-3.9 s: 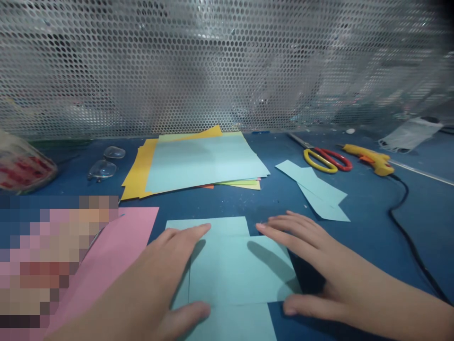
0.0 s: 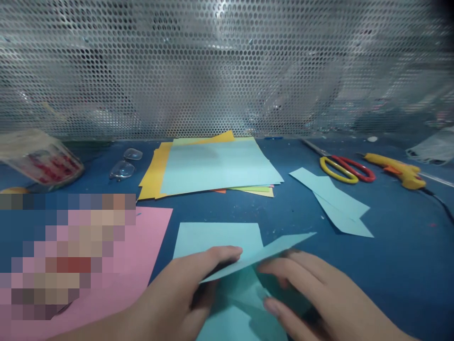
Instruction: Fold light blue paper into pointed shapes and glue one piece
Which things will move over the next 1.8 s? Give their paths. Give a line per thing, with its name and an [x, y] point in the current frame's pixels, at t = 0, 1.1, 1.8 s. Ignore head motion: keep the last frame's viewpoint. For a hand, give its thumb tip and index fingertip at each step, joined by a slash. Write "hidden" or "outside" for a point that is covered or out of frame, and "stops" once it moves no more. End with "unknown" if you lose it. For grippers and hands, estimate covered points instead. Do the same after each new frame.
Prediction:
left hand: [213, 281]/[243, 259] [202, 295]/[244, 255] [203, 294]/[246, 264]
right hand: [270, 290]/[256, 282] [258, 285]/[227, 289] [258, 279]/[231, 291]

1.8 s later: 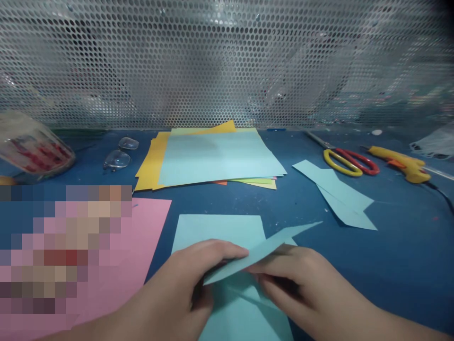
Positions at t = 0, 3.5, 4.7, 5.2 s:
folded light blue paper: [252, 267] hidden hidden [263, 282]

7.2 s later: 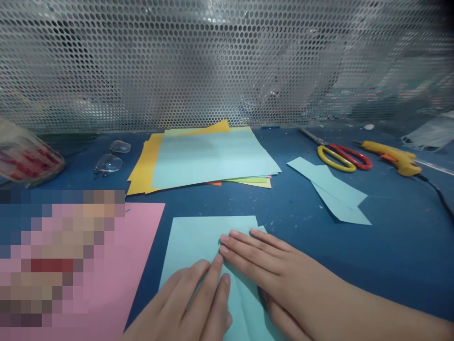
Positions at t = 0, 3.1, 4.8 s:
folded light blue paper: [247, 292] [245, 282] [248, 282]
left hand: [223, 307]/[226, 280] [188, 284]/[223, 254] unknown
right hand: [272, 295]/[218, 257] [257, 310]/[232, 304] [284, 250]/[248, 237]

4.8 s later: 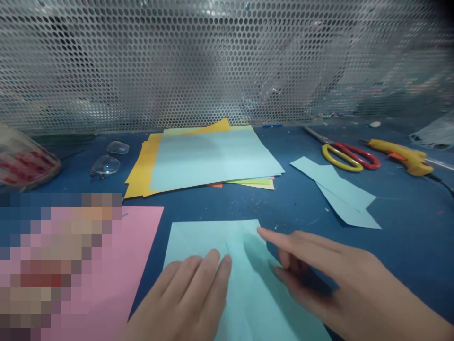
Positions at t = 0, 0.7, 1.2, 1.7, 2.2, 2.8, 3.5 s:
folded light blue paper: [252, 296] [251, 302] [252, 305] [253, 306] stops
right hand: [290, 260]/[252, 245] [282, 296]/[250, 298] [278, 296]/[255, 298] [271, 315]/[241, 289] [270, 307]/[240, 288] [271, 304]/[238, 288] [277, 298]/[236, 289]

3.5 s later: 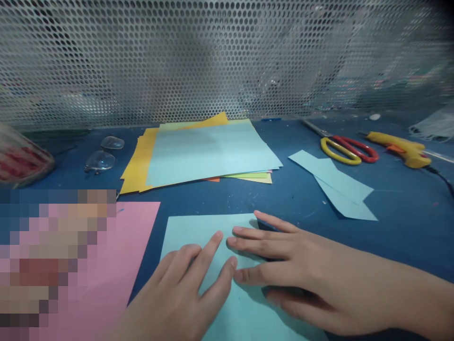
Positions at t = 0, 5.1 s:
folded light blue paper: [250, 299] [247, 287]
right hand: [272, 289]/[232, 281] [264, 259]/[235, 259]

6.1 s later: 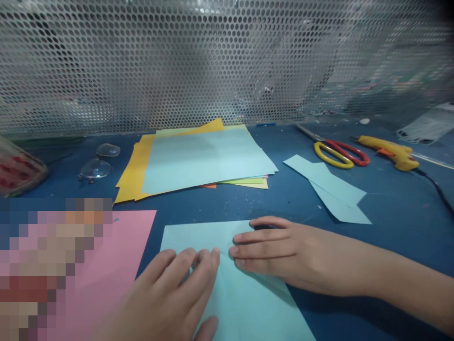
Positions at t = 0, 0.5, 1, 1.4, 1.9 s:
left hand: [218, 304]/[216, 265] [230, 317]/[229, 266] [226, 304]/[232, 251] [234, 315]/[229, 261] [234, 316]/[227, 263]
right hand: [263, 267]/[235, 268] [269, 276]/[235, 268] [291, 267]/[262, 285] [275, 271]/[240, 268] [275, 269]/[246, 272]

